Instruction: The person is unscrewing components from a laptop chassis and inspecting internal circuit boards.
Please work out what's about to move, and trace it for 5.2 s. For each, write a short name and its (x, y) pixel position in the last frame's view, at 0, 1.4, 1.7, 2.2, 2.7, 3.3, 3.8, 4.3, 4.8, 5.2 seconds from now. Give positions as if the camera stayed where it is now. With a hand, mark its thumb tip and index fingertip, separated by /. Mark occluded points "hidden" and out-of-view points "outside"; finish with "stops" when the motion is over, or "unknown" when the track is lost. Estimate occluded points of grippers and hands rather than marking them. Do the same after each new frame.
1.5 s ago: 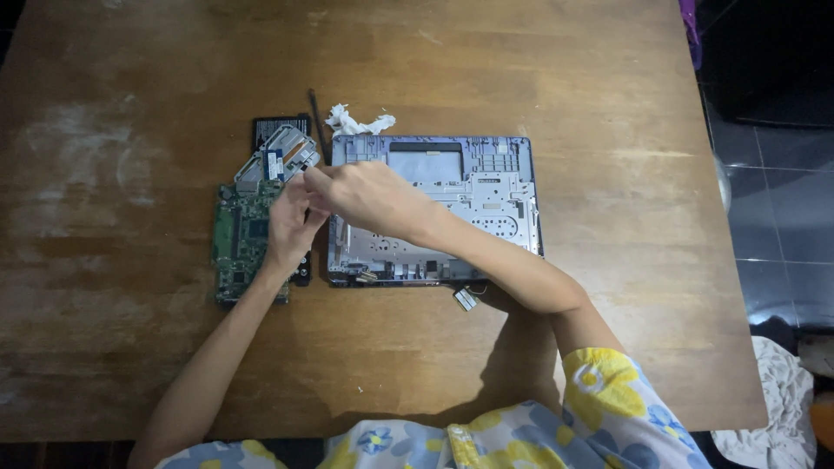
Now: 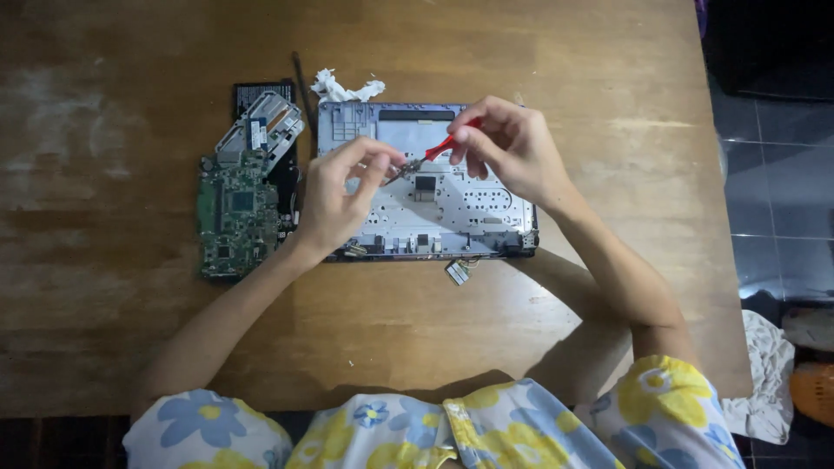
red-handled screwdriver: (434, 152) (442, 145) (442, 145) (440, 149) (436, 151) (438, 151) (440, 152) (439, 153) (448, 139) (445, 140)
left hand: (386, 156)/(402, 158) (415, 163)/(414, 144) (413, 160)/(414, 144) (419, 164)/(418, 147) (424, 156)/(421, 157) (423, 155)/(421, 156) (424, 152)/(422, 159) (427, 154)/(422, 154) (395, 134)/(394, 135) (399, 126)/(407, 114)
right hand: (455, 136)/(451, 136) (465, 149)/(458, 146) (461, 151)/(457, 146) (444, 149)/(449, 141) (441, 152)/(448, 145) (442, 149)/(450, 143) (443, 152)/(453, 150) (443, 152)/(454, 150) (454, 138)/(464, 135) (452, 139)/(461, 136)

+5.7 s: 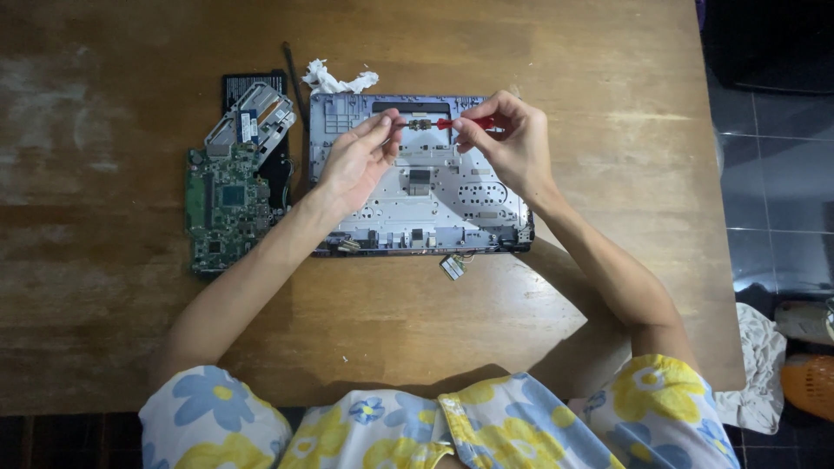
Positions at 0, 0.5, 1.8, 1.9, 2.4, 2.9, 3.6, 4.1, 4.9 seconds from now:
red-handled screwdriver: (444, 124) (445, 121) (525, 109) (531, 124) (540, 149) (542, 152) (540, 154) (539, 155) (544, 162)
left hand: (386, 122)/(395, 113) (389, 123)/(395, 112) (506, 212)/(518, 159) (516, 210)/(530, 158) (502, 195)/(512, 157) stops
right hand: (453, 125)/(462, 120) (454, 123)/(463, 117) (528, 95)/(535, 92) (531, 106)/(538, 110) (534, 137)/(545, 137) (532, 142)/(542, 145) (532, 143)/(541, 145) (534, 150)/(539, 148) (546, 158)/(547, 157)

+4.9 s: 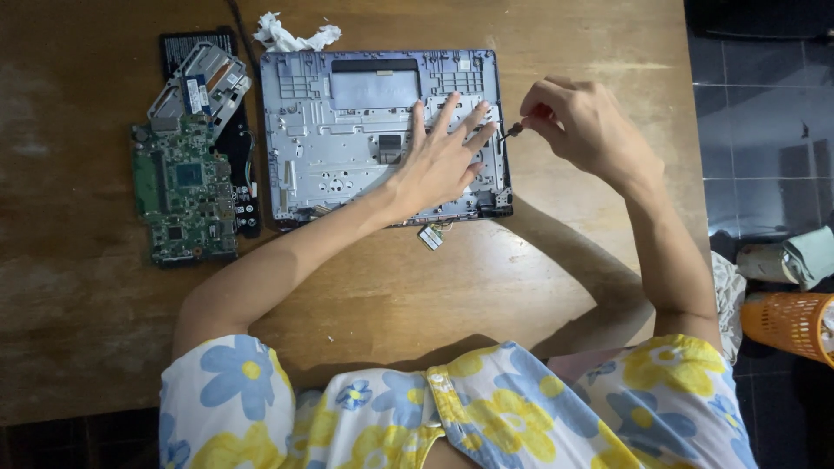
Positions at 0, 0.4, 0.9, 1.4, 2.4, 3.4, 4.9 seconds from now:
left hand: (480, 163)/(495, 121) (480, 162)/(494, 121) (479, 166)/(491, 129) (480, 167)/(493, 129) (480, 168)/(493, 128) (483, 167)/(496, 127) (532, 131)/(521, 135)

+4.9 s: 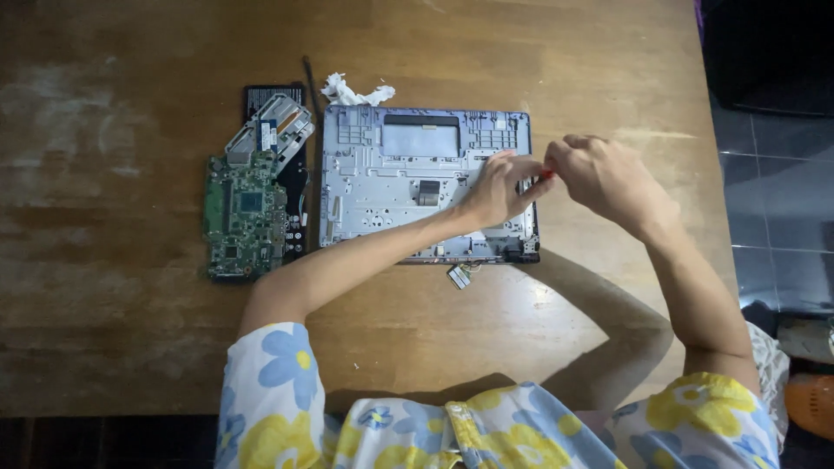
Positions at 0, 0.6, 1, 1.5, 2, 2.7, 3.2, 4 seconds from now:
left hand: (557, 184)/(547, 187) (556, 180)/(562, 177) (554, 181)/(555, 174) (553, 180)/(552, 172) (554, 180)/(554, 177) (554, 184)/(554, 173) (553, 178)/(556, 170) (551, 181)/(551, 175)
right hand: (554, 170)/(561, 166) (573, 165)/(569, 163) (559, 163)/(578, 165) (555, 163)/(568, 164) (563, 165)/(579, 164) (574, 169)/(554, 160) (551, 177)/(558, 151) (552, 165)/(570, 172)

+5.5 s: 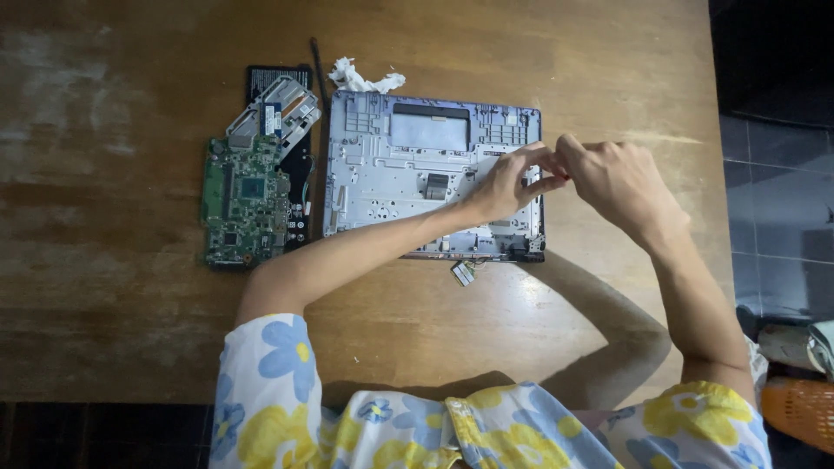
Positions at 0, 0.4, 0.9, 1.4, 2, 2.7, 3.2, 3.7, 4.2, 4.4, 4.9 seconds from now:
red-handled screwdriver: (563, 173) (561, 169) (569, 167) (568, 166) (572, 162) (570, 168) (566, 170) (566, 170) (567, 152) (522, 161) (437, 197)
left hand: (564, 180)/(560, 178) (564, 185)/(562, 174) (565, 184)/(561, 174) (564, 180)/(560, 171) (562, 177)/(567, 173) (562, 178)/(568, 170) (567, 182)/(567, 175) (554, 181)/(551, 190) (442, 121)/(477, 101) (267, 87)/(276, 60) (244, 110)/(251, 96)
right hand: (574, 165)/(577, 162) (553, 168)/(576, 167) (558, 173)/(576, 162) (557, 176)/(569, 162) (562, 168)/(587, 166) (550, 178)/(562, 159) (563, 174)/(579, 170) (560, 173)/(581, 170) (566, 155)/(582, 146) (537, 172)/(527, 162) (458, 206)/(440, 197)

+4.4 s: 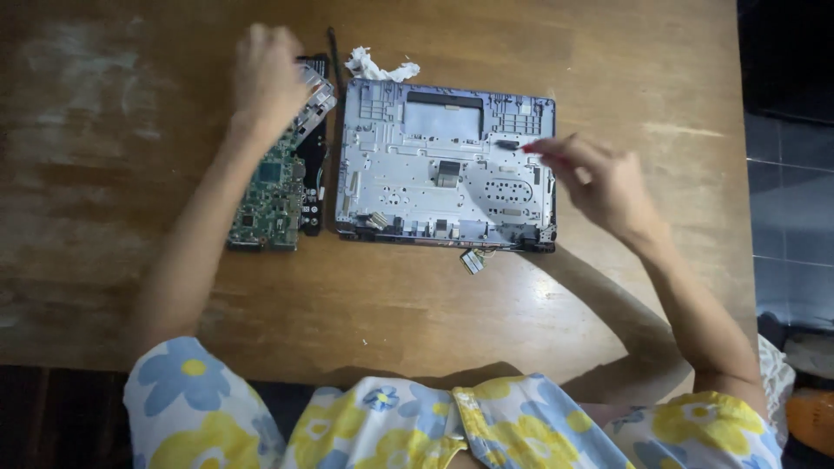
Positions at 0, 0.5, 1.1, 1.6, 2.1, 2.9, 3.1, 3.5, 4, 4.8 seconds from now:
red-handled screwdriver: (530, 149) (445, 185) (409, 172) (367, 149) (301, 149) (289, 185) (283, 173) stops
silver touchpad module: (306, 102) (290, 103) (296, 96) (293, 97) (297, 64) (304, 54) (283, 47) (303, 48) (329, 71) (366, 125)
green motherboard: (267, 190) (267, 190) (269, 195) (268, 209) (248, 202) stops
blue RAM stick with white label: (289, 107) (289, 107) (298, 110) (308, 137) stops
metal heatsink with copper pipe: (314, 91) (314, 91) (315, 94) (309, 119) stops
thin black stick tool: (336, 64) (336, 64) (336, 64) (336, 64) (336, 64) (336, 64) (336, 64) hidden hidden (381, 0)
left hand: (285, 79)/(295, 53) (264, 102)/(270, 88) (268, 97)/(283, 87) (268, 79)/(277, 76) (271, 58)/(270, 43) (277, 58)/(289, 50) (264, 42)/(277, 36) (280, 48)/(289, 33) (310, 66)/(312, 51) (362, 124)/(358, 121)
right hand: (546, 161)/(536, 151) (467, 194)/(448, 184) (429, 182)/(414, 166) (386, 157)/(374, 145) (329, 165)/(309, 160) (337, 171)/(298, 172) (362, 102)/(342, 117) (337, 62)/(344, 65) (317, 68)/(332, 76) (381, 19)/(385, 13)

